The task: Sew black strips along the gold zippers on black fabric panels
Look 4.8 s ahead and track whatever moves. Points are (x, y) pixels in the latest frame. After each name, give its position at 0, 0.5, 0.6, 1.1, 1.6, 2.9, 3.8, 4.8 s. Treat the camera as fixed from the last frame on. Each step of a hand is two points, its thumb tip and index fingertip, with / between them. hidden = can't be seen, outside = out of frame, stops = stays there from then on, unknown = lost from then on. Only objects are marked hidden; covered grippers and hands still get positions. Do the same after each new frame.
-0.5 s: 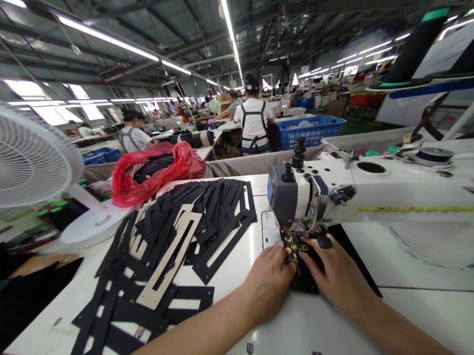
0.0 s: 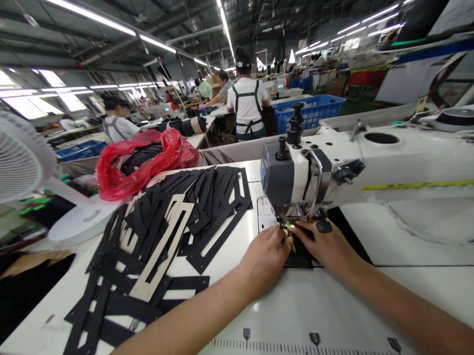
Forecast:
black fabric panel with gold zipper and sewn strip: (322, 242) (322, 244) (319, 240) (315, 230) (328, 237) (320, 228) (315, 227) (337, 241)
left hand: (292, 247)/(294, 239) (291, 247)/(294, 242) (289, 248)/(294, 242) (285, 247)/(282, 236) (287, 255)/(290, 252) (279, 248)/(287, 240) (279, 237)/(284, 234) (302, 281)/(304, 249)
right hand: (295, 226)/(293, 224) (298, 215)/(299, 222) (299, 218)/(301, 222) (296, 227)/(295, 235) (306, 259)/(290, 250) (310, 245)/(292, 234) (305, 232)/(291, 228) (337, 279)/(317, 266)

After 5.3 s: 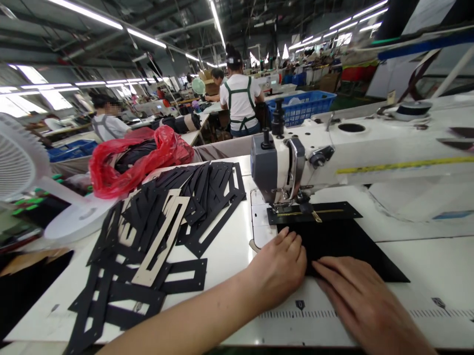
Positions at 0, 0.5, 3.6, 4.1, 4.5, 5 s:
left hand: (306, 266)/(309, 249) (313, 256)/(323, 249) (283, 238)/(285, 235) (269, 218)/(272, 222) (271, 226)/(277, 224) (272, 223)/(277, 225)

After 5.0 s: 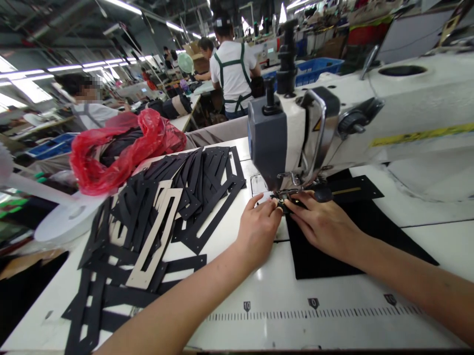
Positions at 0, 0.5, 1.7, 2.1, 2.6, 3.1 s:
black fabric panel with gold zipper and sewn strip: (342, 215) (347, 211) (343, 207) (361, 227) (403, 296) outside
left hand: (277, 212)/(283, 213) (278, 207)/(283, 210) (279, 204)/(282, 207) (273, 244)/(285, 234) (285, 292)/(327, 264) outside/(258, 339)
right hand: (294, 212)/(284, 203) (294, 207)/(286, 204) (292, 206)/(286, 195) (308, 235)/(304, 208) outside (466, 308)/(407, 276)

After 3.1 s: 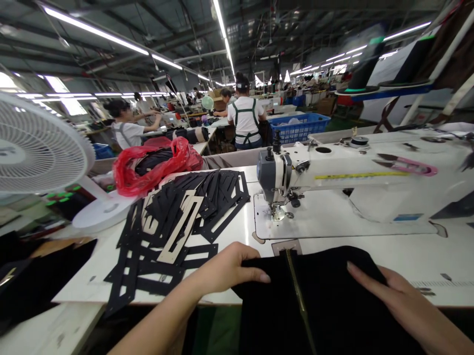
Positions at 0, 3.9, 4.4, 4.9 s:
black fabric panel with gold zipper and sewn strip: (307, 299) hidden hidden (21, 272)
black fabric panel with gold zipper: hidden outside (318, 263) (301, 267)
right hand: (351, 255)/(337, 250) outside (346, 296)/(321, 272) (310, 246)/(319, 249)

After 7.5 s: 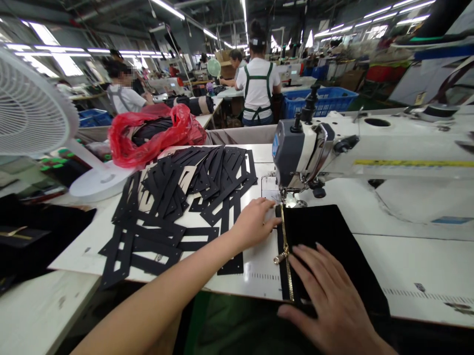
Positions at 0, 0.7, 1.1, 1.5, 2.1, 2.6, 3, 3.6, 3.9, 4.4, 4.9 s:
black fabric panel with gold zipper: (326, 256) (326, 263) (328, 266) (330, 263) (323, 259) (322, 258) (321, 257) (323, 257) (323, 258) (325, 255) (325, 254)
black slotted strip: (231, 229) (231, 229) (231, 229) (231, 229) (231, 229) (236, 227) (240, 250) (258, 248) (250, 233) (253, 237) (255, 239)
left hand: (283, 222)/(280, 205) (283, 214)/(287, 212) (293, 215)/(289, 211) (288, 212)/(288, 211) (298, 303)/(290, 226) (267, 294)/(262, 220) (219, 287)/(246, 251) (242, 262)/(258, 244) (239, 228)/(250, 223) stops
right hand: (284, 292)/(286, 258) (295, 303)/(282, 293) (311, 319)/(289, 297) (320, 327)/(296, 306) (294, 238)/(290, 215) (294, 242)/(290, 217) (295, 241)/(287, 220) (292, 240)/(284, 221) (294, 240)/(283, 223) (283, 260)/(276, 254) (282, 257)/(278, 252)

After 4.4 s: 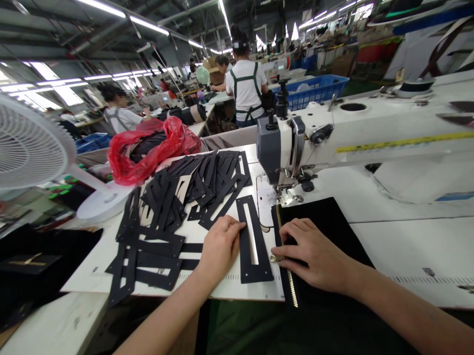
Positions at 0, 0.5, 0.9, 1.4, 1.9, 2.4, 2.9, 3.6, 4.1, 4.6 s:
black slotted strip: (253, 239) (255, 240) (256, 243) (244, 247) (285, 261) (277, 261) (280, 261) (265, 255) (284, 255) (285, 247)
left hand: (237, 231)/(246, 225) (235, 234)/(247, 227) (235, 234)/(250, 219) (233, 231)/(247, 213) (274, 238)/(282, 227) (270, 238)/(283, 221) (269, 237)/(282, 228) (272, 239)/(285, 221) (268, 235)/(285, 222) (274, 234)/(286, 220)
right hand: (281, 259)/(274, 254) (281, 255)/(276, 252) (286, 248)/(273, 245) (298, 246)/(284, 224) (297, 244)/(280, 219) (289, 244)/(275, 218) (294, 242)/(280, 218) (286, 238)/(275, 214) (300, 245)/(280, 222) (299, 244)/(280, 221)

